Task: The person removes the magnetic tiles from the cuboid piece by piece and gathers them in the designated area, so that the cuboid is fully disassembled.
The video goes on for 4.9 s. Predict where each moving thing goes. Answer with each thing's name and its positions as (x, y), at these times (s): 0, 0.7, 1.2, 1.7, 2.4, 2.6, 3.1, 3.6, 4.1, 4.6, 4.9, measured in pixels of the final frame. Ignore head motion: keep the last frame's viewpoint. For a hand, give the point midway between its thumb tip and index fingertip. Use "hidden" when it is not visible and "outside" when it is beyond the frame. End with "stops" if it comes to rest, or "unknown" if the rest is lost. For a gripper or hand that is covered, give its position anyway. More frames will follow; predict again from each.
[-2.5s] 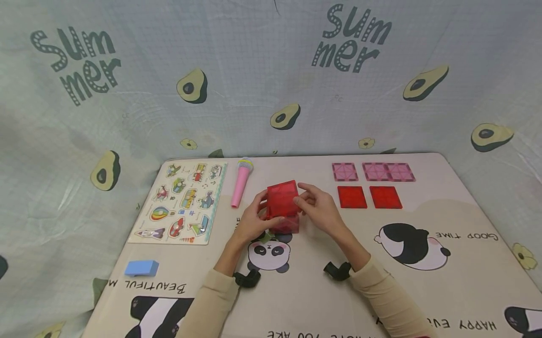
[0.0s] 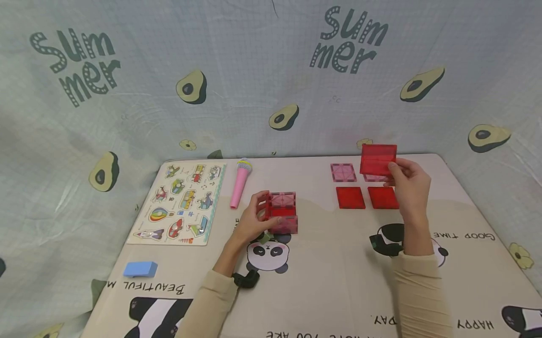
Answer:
red square magnetic tile: (379, 160) (407, 164) (423, 174) (423, 188) (422, 195) (422, 195) (420, 196) stops
right hand: (389, 160) (418, 166) (434, 176) (433, 189) (431, 194) (429, 197) (426, 198) (426, 199) (430, 189) (422, 178) (416, 174)

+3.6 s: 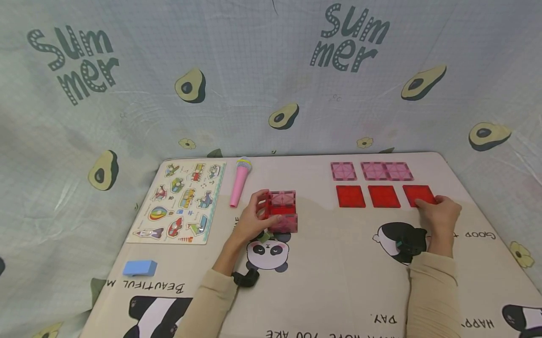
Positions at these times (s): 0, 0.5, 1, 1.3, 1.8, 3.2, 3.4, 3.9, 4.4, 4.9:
right hand: (426, 198) (430, 188) (422, 177) (417, 173) (402, 168) (331, 179) (322, 183) (302, 195) (289, 209) (286, 221)

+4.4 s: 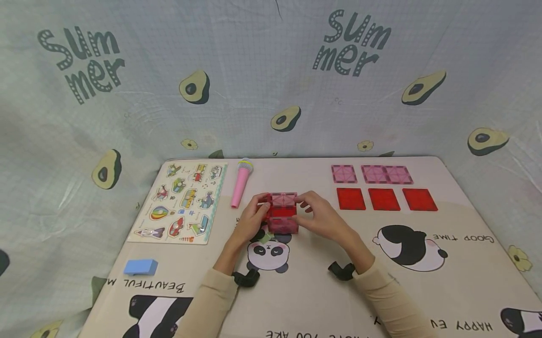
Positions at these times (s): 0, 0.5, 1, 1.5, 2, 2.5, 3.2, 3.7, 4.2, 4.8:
pink square magnetic tile: (283, 225) (283, 225) (283, 225) (284, 227) (287, 229) (306, 220) (327, 211) (339, 212) (349, 214) (355, 221)
right hand: (290, 210) (287, 222) (287, 225) (287, 229) (292, 228) (308, 220) (330, 208) (341, 205) (352, 205) (355, 211)

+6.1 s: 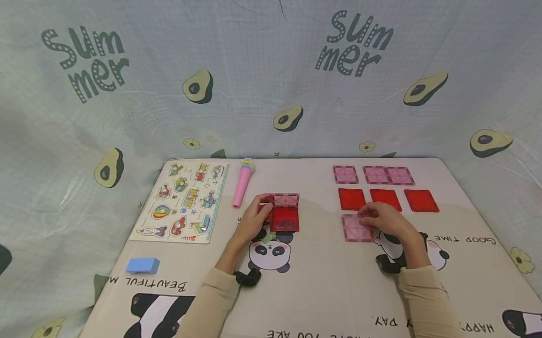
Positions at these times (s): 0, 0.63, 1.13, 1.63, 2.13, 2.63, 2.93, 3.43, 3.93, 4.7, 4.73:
right hand: (355, 218) (356, 220) (355, 215) (350, 206) (337, 199) (320, 196) (313, 194) (302, 193) (293, 198) stops

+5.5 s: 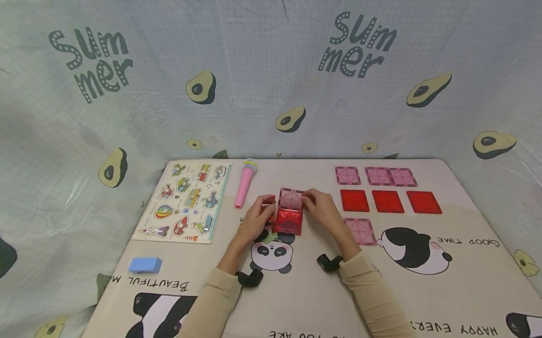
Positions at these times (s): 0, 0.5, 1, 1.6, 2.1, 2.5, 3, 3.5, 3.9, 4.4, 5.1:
pink square magnetic tile: (291, 199) (294, 194) (296, 190) (303, 187) (321, 191) (344, 190) (374, 199) (389, 210) (393, 218) (396, 226) (396, 229)
right hand: (298, 197) (300, 197) (301, 194) (309, 191) (329, 192) (353, 190) (386, 194) (399, 202) (403, 208) (405, 217) (402, 224)

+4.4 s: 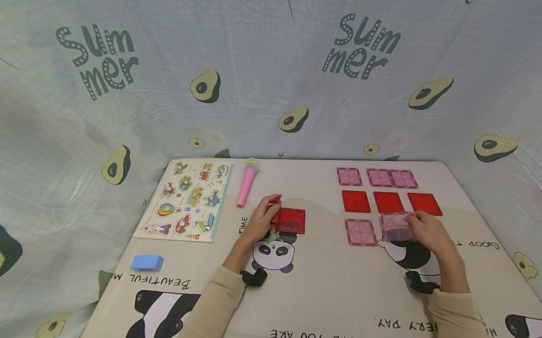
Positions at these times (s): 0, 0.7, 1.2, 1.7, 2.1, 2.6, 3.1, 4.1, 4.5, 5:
right hand: (406, 218) (403, 225) (404, 229) (405, 230) (406, 224) (397, 208) (371, 195) (327, 194) (314, 199) (301, 210)

